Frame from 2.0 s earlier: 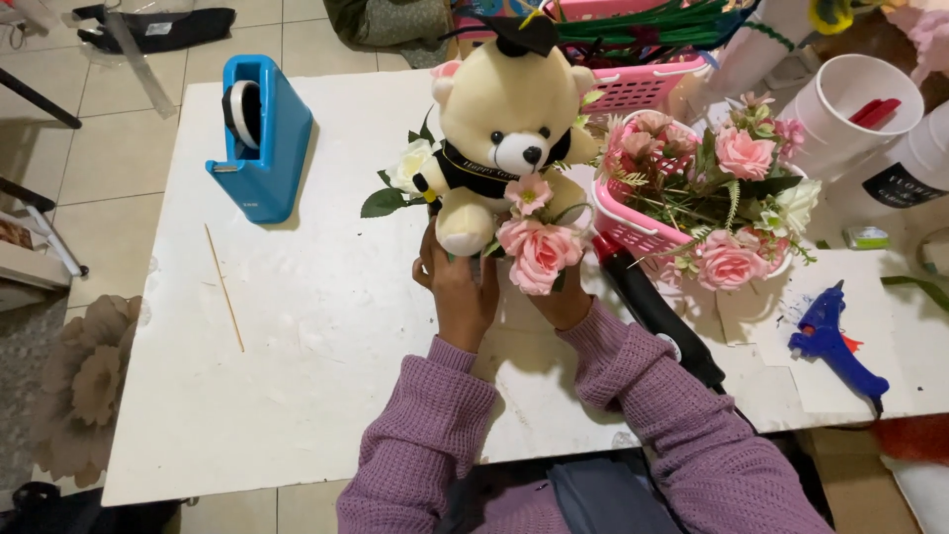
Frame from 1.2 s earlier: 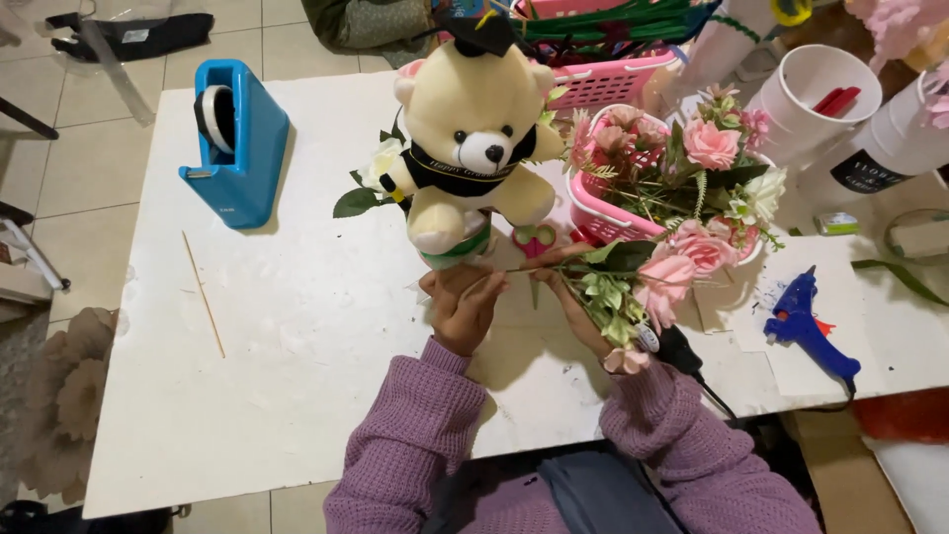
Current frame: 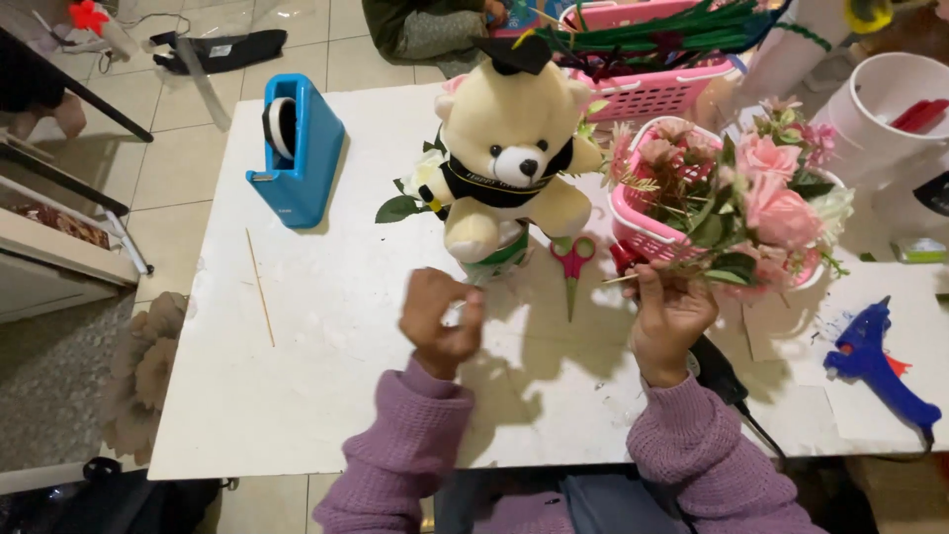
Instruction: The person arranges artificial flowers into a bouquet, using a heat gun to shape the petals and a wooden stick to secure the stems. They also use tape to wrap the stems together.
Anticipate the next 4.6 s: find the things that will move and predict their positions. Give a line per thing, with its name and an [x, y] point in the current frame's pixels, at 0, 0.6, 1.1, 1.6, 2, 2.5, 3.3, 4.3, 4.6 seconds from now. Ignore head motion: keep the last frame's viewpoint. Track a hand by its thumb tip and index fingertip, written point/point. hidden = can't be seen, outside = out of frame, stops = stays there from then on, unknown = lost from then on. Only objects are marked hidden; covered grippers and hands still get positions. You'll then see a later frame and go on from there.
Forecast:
pink artificial rose sprig with leaves and wooden stick stem: [749, 230] [733, 236] [728, 231] [727, 233] [727, 232] [726, 228] [720, 230] [660, 231] [649, 235]
left hand: [474, 288]/[475, 289] [254, 142]/[257, 166] [271, 157]/[261, 161] [248, 154]/[243, 158] [246, 174]/[239, 183] [261, 190]/[246, 215] [332, 259]/[309, 275] [574, 315]/[545, 325] [571, 309]/[547, 319]
right hand: [644, 264]/[652, 262] [633, 266]/[645, 266] [632, 264]/[640, 261] [632, 263]/[640, 261] [630, 263]/[638, 261] [629, 263]/[637, 261] [627, 274]/[636, 272] [589, 290]/[594, 285] [582, 294]/[588, 290]

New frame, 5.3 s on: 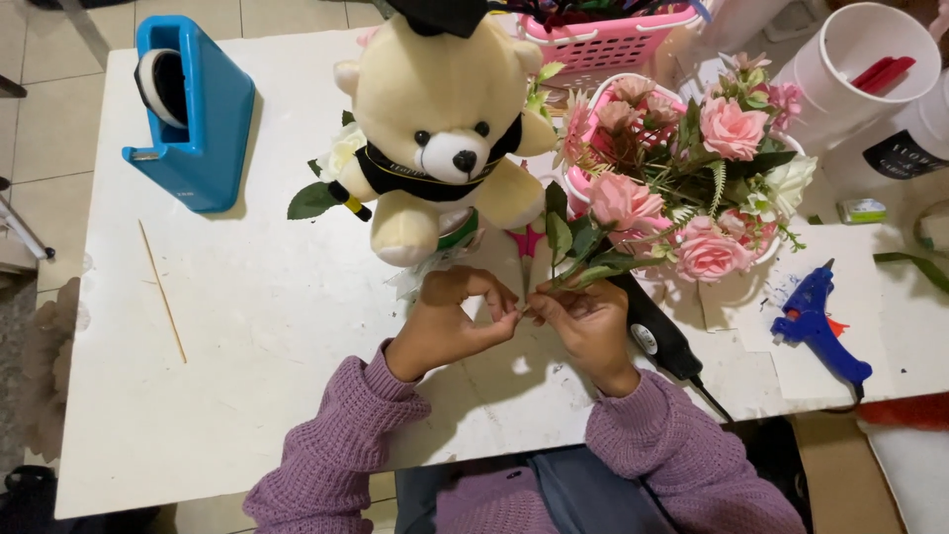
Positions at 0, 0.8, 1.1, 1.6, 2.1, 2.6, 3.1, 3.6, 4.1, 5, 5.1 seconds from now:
pink artificial rose sprig with leaves and wooden stick stem: [608, 233] [616, 247] [619, 247] [617, 260] [632, 274] [657, 284] [670, 280] [686, 300] [671, 299] [640, 301] [640, 295]
left hand: [517, 314]/[496, 324] [511, 334]/[492, 336] [514, 336]/[492, 336] [523, 351]/[504, 343] [536, 354]/[541, 373] [533, 356]/[537, 389] [534, 343]/[566, 384] [527, 332]/[511, 358] [521, 336]/[526, 347] [491, 323]/[487, 321] [486, 310]/[482, 311]
right hand: [533, 296]/[539, 290] [526, 336]/[533, 303] [521, 334]/[527, 308] [523, 352]/[533, 348] [543, 354]/[545, 349] [539, 333]/[542, 339] [544, 327]/[555, 329] [553, 304]/[558, 306] [538, 306]/[543, 303] [525, 312]/[521, 318] [528, 312]/[526, 322]

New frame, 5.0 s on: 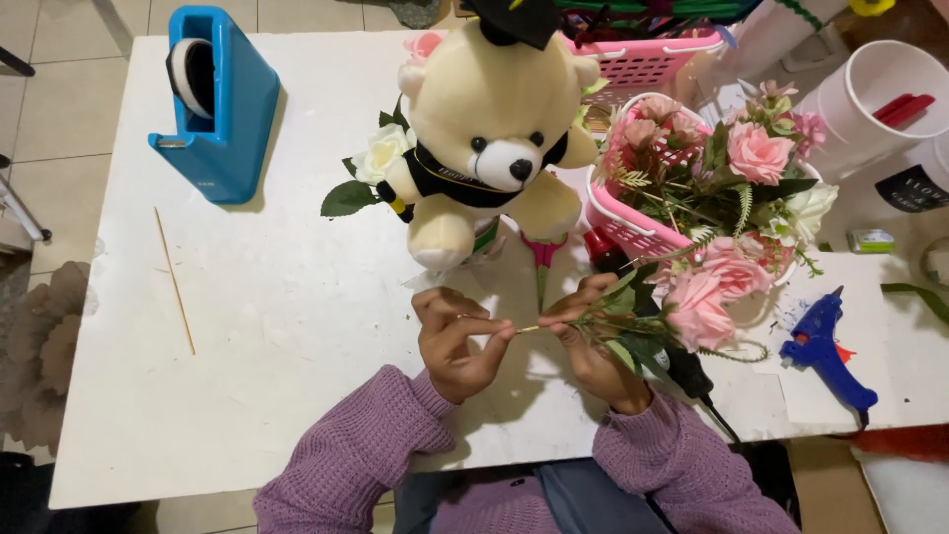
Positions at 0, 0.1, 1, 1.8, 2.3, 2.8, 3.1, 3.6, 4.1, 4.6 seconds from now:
pink artificial rose sprig with leaves and wooden stick stem: [664, 314] [664, 308] [668, 310] [685, 316] [676, 328] [670, 333] [670, 324] [670, 323] [679, 330] [679, 359]
left hand: [512, 329]/[508, 326] [509, 316]/[504, 316] [548, 357]/[550, 362] [537, 320]/[488, 321] [537, 348]/[530, 363] [517, 322]/[508, 324] [528, 317]/[520, 316] [546, 349]/[540, 353] [543, 342]/[547, 327] [540, 345]/[546, 333]
right hand: [549, 319]/[542, 325] [551, 320]/[547, 329] [565, 345]/[548, 348] [581, 326]/[561, 327] [567, 324]/[553, 321] [554, 329]/[542, 332] [554, 338]/[540, 343] [553, 349]/[546, 354] [566, 346]/[554, 349] [567, 335]/[554, 332]

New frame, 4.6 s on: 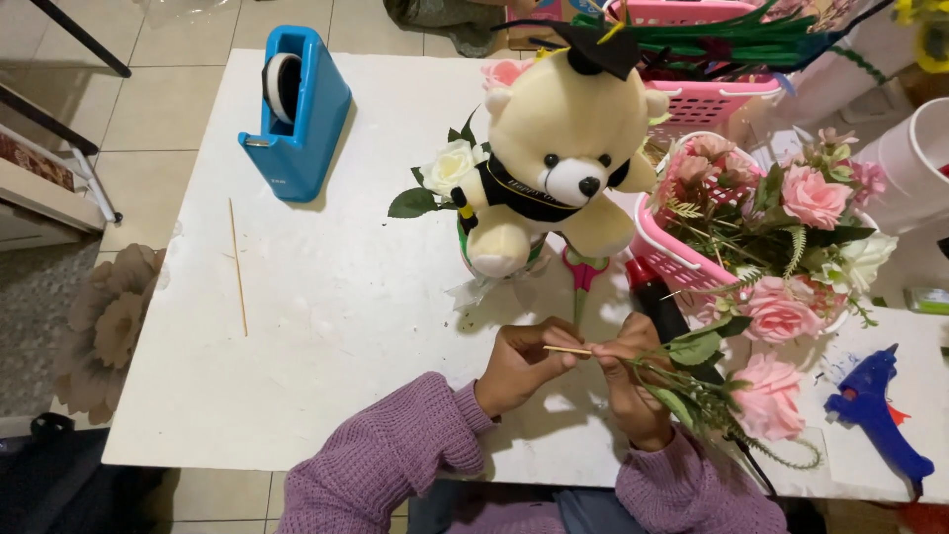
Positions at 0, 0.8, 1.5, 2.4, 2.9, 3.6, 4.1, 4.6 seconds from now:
pink artificial rose sprig with leaves and wooden stick stem: [719, 389] [692, 432] [651, 436] [707, 387] [702, 389] [696, 393] stops
left hand: [577, 360]/[583, 349] [564, 333]/[566, 322] [560, 326]/[560, 317] [570, 342]/[552, 341] [569, 339]/[553, 335] [562, 327]/[561, 326] [547, 330]/[560, 340] [558, 340]/[538, 356]
right hand: [605, 353]/[592, 349] [595, 352]/[592, 348] [589, 358]/[583, 331] [606, 343]/[599, 332] [595, 336]/[594, 324] [592, 338]/[588, 319] [590, 343]/[585, 331] [595, 344]/[590, 336]

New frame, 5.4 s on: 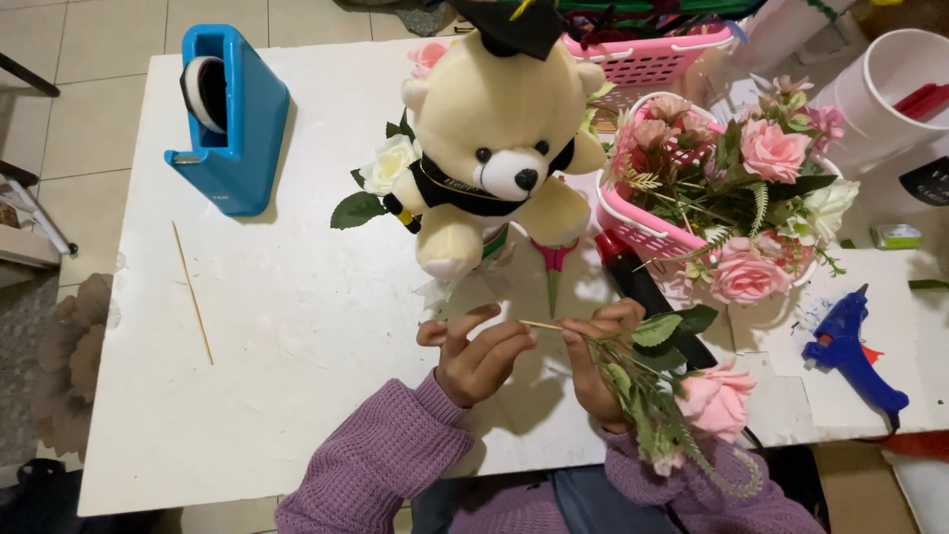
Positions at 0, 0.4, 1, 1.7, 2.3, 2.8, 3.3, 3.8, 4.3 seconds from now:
pink artificial rose sprig with leaves and wooden stick stem: [675, 386] [682, 365] [663, 331] [665, 333] [673, 367] [643, 411] [596, 432] [656, 381] [637, 346]
left hand: [533, 339]/[535, 337] [528, 315]/[527, 320] [550, 365]/[544, 368] [539, 356]/[543, 346] [527, 341]/[542, 327] [534, 317]/[536, 324] [525, 306]/[540, 303] [530, 320]/[532, 321] [547, 324]/[541, 331]
right hand: [570, 325]/[562, 320] [561, 335]/[554, 339] [553, 362]/[548, 365] [544, 349]/[545, 350] [577, 316]/[561, 323] [560, 356]/[549, 333] [552, 366]/[533, 346] [578, 336]/[558, 308] [566, 316]/[591, 298]

